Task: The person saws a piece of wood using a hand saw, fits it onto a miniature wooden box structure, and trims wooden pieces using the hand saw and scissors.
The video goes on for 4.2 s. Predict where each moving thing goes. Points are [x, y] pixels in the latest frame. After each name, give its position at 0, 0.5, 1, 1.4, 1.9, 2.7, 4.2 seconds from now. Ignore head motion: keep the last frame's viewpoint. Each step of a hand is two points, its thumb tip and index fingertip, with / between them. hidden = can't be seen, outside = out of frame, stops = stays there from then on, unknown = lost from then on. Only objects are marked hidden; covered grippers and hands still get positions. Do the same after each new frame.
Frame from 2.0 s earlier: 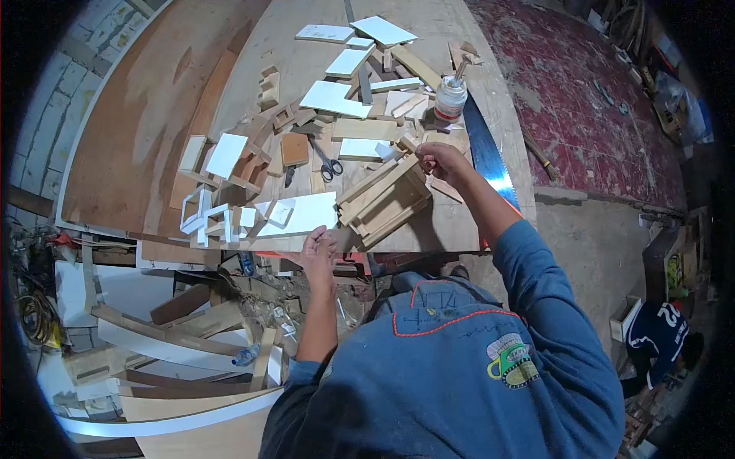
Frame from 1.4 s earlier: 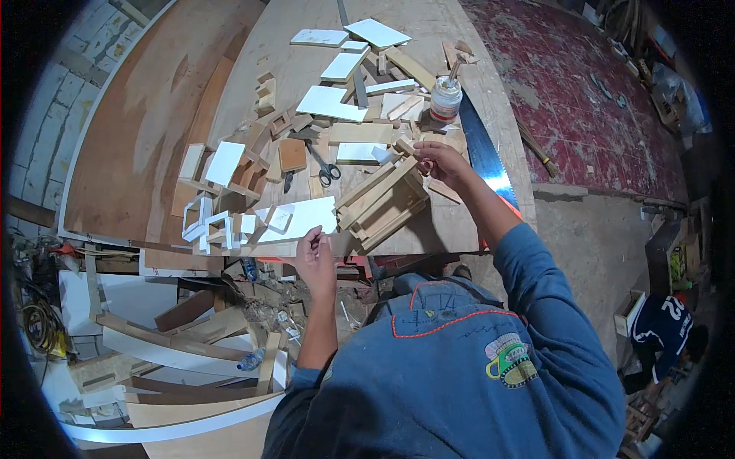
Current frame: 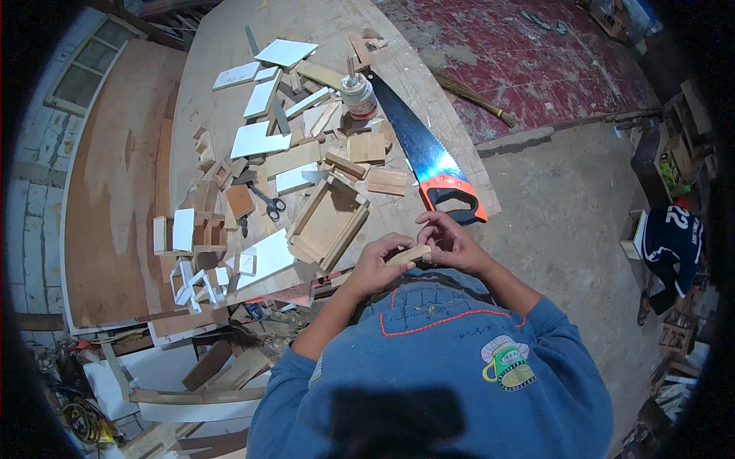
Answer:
hand saw with orange handle: [425, 151] [423, 152] [457, 150] [514, 230] [475, 261] [468, 269] [461, 248]
long narrow wood strip: [381, 265] [369, 262] [386, 251] [415, 231] [403, 222] [398, 219] [408, 223]
left hand: [410, 267]/[414, 247] [396, 252]/[393, 234] [422, 242]/[419, 227] [451, 229]/[448, 218] [429, 211]/[427, 206] [424, 206]/[417, 199] [432, 215]/[434, 210]
right hand: [426, 258]/[418, 221] [436, 230]/[446, 211] [481, 220]/[485, 209] [517, 321]/[522, 311] [489, 333]/[493, 326] [478, 324]/[483, 320] [465, 333]/[472, 326]

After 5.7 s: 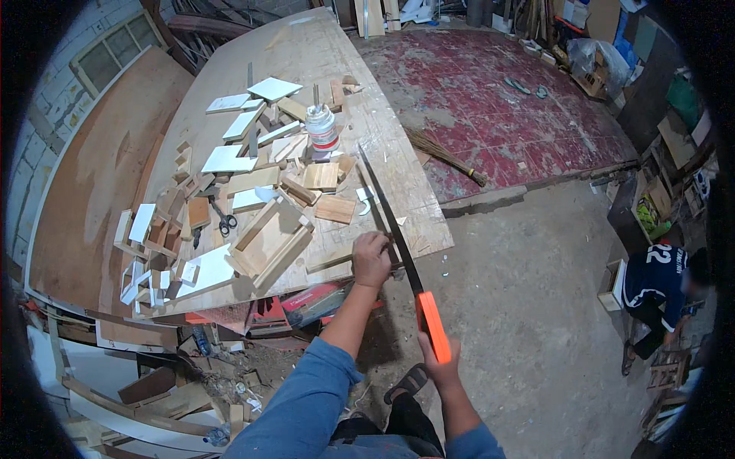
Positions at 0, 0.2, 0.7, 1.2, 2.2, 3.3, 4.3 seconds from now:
hand saw with orange handle: [405, 255] [407, 280] [413, 292] [399, 253] [411, 294] [403, 246] [412, 285]
left hand: [384, 246]/[387, 243] [383, 249]/[386, 240] [385, 240]/[386, 229] [384, 249]/[384, 236] [383, 246]/[386, 234] [390, 255]/[391, 244] [385, 246]/[386, 236]
right hand: [421, 339]/[427, 347] [414, 363]/[422, 369] [422, 381]/[427, 386] [405, 334]/[415, 340] [415, 388]/[426, 393] [413, 328]/[421, 337] [425, 372]/[430, 375]

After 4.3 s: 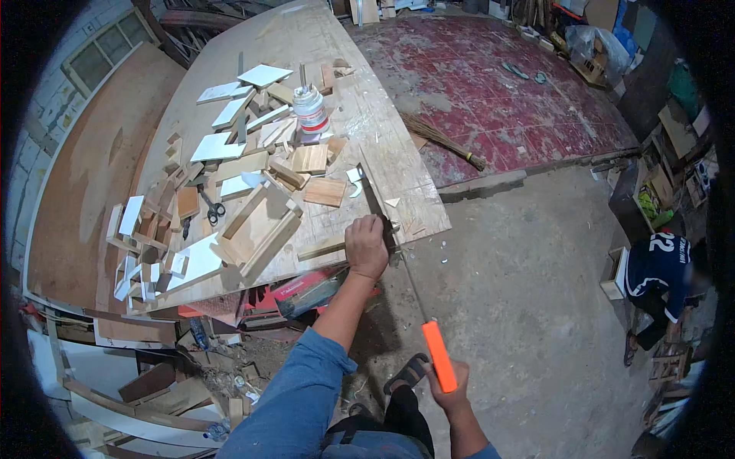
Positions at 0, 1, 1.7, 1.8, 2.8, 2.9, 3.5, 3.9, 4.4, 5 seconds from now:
hand saw with orange handle: [409, 273] [409, 276] [421, 267] [423, 267] [402, 242] [398, 232] [402, 242] [412, 267] [413, 275] [415, 266]
right hand: [423, 367]/[429, 369] [417, 366]/[425, 369] [437, 363]/[444, 368] [445, 361]/[450, 366] [413, 329]/[420, 333] [410, 321]/[416, 325] [405, 331]/[412, 338] [422, 361]/[431, 368] [419, 364]/[426, 368] [430, 358]/[438, 364]

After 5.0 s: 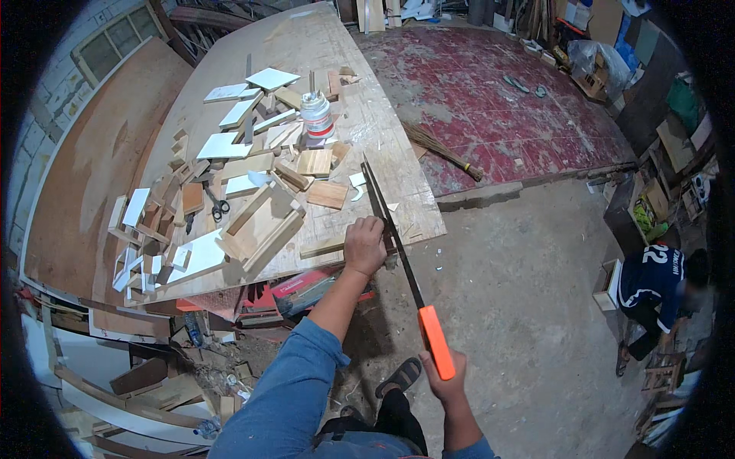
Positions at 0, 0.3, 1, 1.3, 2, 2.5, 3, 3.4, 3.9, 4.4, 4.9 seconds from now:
hand saw with orange handle: [408, 266] [401, 264] [412, 276] [409, 275] [401, 236] [397, 246] [412, 286] [408, 287] [407, 284] [410, 284] [426, 271]
left hand: [380, 237]/[381, 227] [375, 235]/[377, 227] [382, 235]/[383, 223] [378, 236]/[380, 225] [383, 251]/[386, 242] [384, 241]/[385, 235] [383, 234]/[383, 225] stops
right hand: [420, 354]/[427, 360] [413, 351]/[421, 354] [430, 359]/[434, 365] [426, 362]/[433, 366] [397, 318]/[405, 327] [397, 338]/[405, 346] [422, 372]/[428, 383] [408, 376]/[417, 380] [405, 375]/[410, 378] [415, 371]/[426, 376] [421, 378]/[431, 379]

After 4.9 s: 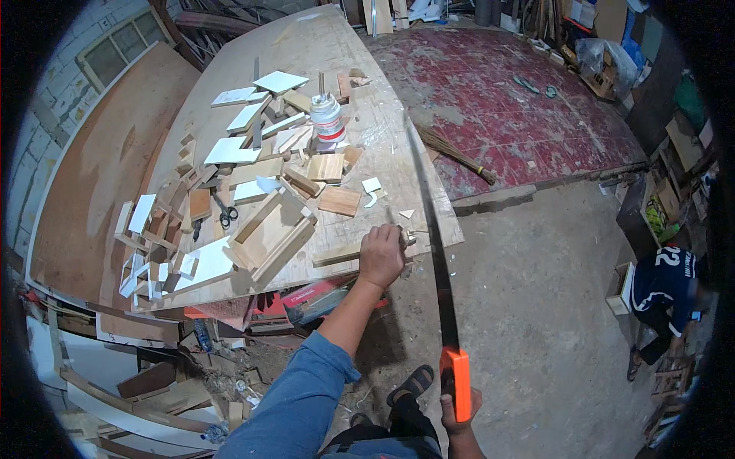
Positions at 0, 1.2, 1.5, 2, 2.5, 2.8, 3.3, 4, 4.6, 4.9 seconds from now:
hand saw with orange handle: [443, 281] [409, 236] [421, 289] [427, 320] [429, 312] [429, 311] [419, 292] [428, 308] [443, 307] [429, 257]
right hand: [437, 391]/[447, 392] [418, 319]/[427, 327] [419, 385]/[428, 390] [427, 424]/[435, 425] [430, 406]/[441, 414] [432, 403]/[441, 407] [418, 382]/[425, 385] [434, 399]/[443, 401] [436, 416]/[443, 418] [434, 357]/[440, 360]

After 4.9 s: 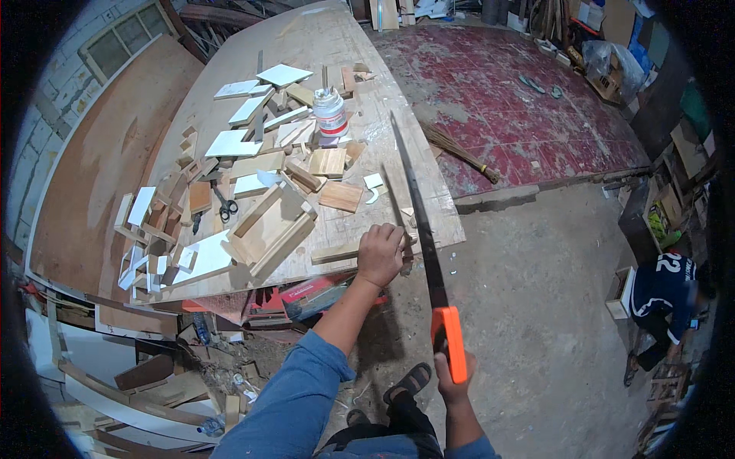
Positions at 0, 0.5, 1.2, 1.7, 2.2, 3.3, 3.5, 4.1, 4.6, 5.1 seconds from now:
hand saw with orange handle: [430, 255] [417, 235] [413, 236] [418, 226] [409, 225] [416, 253] [414, 265] [433, 276] [433, 220] [391, 168]
long narrow wood strip: [359, 249] [359, 249] [360, 250] [359, 250] [359, 251] [361, 249] [360, 250] [343, 258] [353, 284] [334, 285]
left hand: [399, 246]/[400, 235] [399, 247]/[399, 237] [395, 247]/[396, 241] [400, 246]/[400, 236] [397, 247]/[398, 241] [397, 248]/[399, 239] [395, 245]/[398, 235] [385, 251]/[383, 239] [361, 231]/[379, 244] [347, 279]/[352, 266]
right hand: [432, 357]/[438, 360] [424, 325]/[434, 335] [418, 328]/[430, 338] [424, 318]/[433, 328] [416, 310]/[425, 321] [420, 342]/[428, 352] [415, 361]/[422, 369] [450, 370]/[454, 376] [442, 314]/[453, 322] [393, 237]/[402, 233]

